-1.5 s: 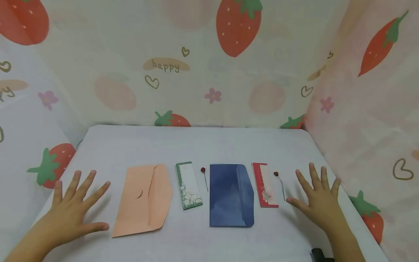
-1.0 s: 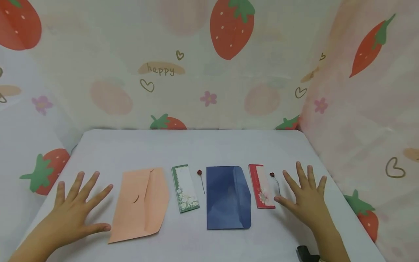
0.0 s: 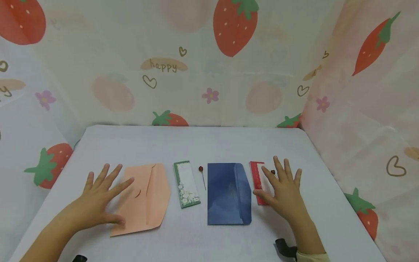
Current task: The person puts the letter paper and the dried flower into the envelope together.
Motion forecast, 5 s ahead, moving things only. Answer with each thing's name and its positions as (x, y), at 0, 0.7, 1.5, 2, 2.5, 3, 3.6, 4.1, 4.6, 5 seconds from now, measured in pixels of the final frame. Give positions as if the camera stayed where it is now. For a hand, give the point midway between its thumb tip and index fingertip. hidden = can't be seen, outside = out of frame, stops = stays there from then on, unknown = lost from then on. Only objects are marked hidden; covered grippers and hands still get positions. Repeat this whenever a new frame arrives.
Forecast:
peach envelope: (141, 198) (141, 198) (141, 198) (141, 198) (143, 199) (146, 195) (148, 192) (148, 191) (150, 186) (150, 187)
left hand: (134, 196) (142, 193) (150, 189) (148, 195) (149, 199) (152, 195) (152, 192) (153, 195) (151, 187) (151, 186)
right hand: (253, 176) (231, 175) (196, 176) (175, 182) (166, 187) (167, 190) (166, 196) (167, 195) (170, 191) (178, 177)

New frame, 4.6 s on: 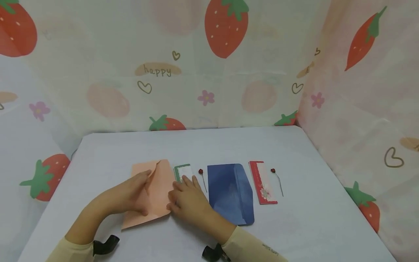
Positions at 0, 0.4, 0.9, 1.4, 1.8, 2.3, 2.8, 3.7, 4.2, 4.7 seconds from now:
green floral letter paper: (187, 186) (187, 186) (187, 186) (187, 187) (186, 188) (186, 187) (188, 190) (184, 185) (179, 190) (179, 189)
right hand: (171, 196) (178, 181) (188, 178) (190, 187) (190, 188) (189, 183) (192, 180) (189, 174) (185, 178) (185, 176)

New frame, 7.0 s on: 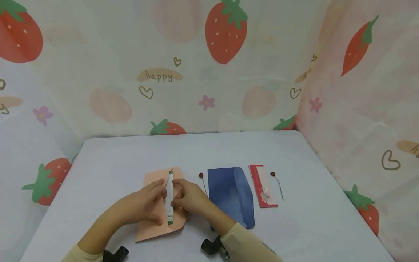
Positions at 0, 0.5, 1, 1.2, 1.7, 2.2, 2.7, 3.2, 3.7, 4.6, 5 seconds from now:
right hand: (173, 188) (172, 189) (172, 190) (172, 191) (174, 188) (183, 179) (195, 170) (202, 171) (202, 176) (202, 180) (201, 173)

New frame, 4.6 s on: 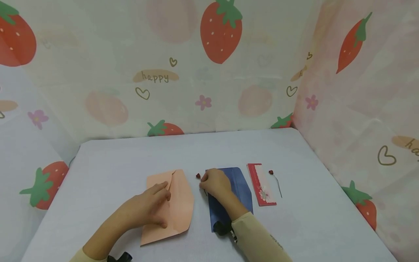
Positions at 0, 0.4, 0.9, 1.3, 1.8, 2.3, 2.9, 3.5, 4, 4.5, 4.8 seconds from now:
dried red flower: (200, 181) (202, 174) (199, 166) (198, 162) (190, 169) (183, 176) (178, 182) (173, 189) (170, 193) (168, 195) hidden
right hand: (201, 180) (200, 174) (197, 166) (196, 163) (188, 169) (180, 175) (177, 182) (173, 188) (170, 194) stops

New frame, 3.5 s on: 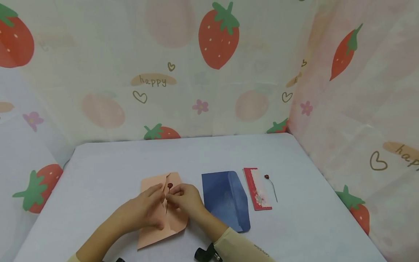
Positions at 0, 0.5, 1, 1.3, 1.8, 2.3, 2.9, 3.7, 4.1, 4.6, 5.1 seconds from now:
left hand: (166, 206) (166, 207) (165, 208) (166, 207) (166, 207) (167, 203) (167, 208) (169, 205) (170, 203) (169, 201) (196, 200)
right hand: (168, 191) (166, 197) (164, 198) (163, 199) (165, 201) (166, 200) (173, 192) (194, 182) (216, 180) (234, 177) (238, 181)

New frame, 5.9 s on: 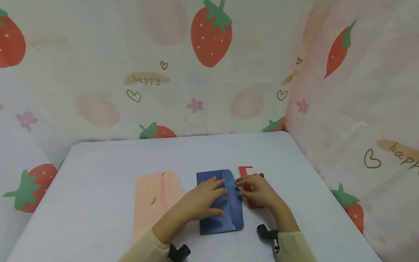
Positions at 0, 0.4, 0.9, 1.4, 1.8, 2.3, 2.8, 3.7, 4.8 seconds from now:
left hand: (224, 199) (226, 200) (226, 207) (223, 206) (220, 203) stops
right hand: (233, 185) (232, 189) (231, 191) (230, 190) (229, 191) (229, 191) (229, 191) (229, 191) (249, 181)

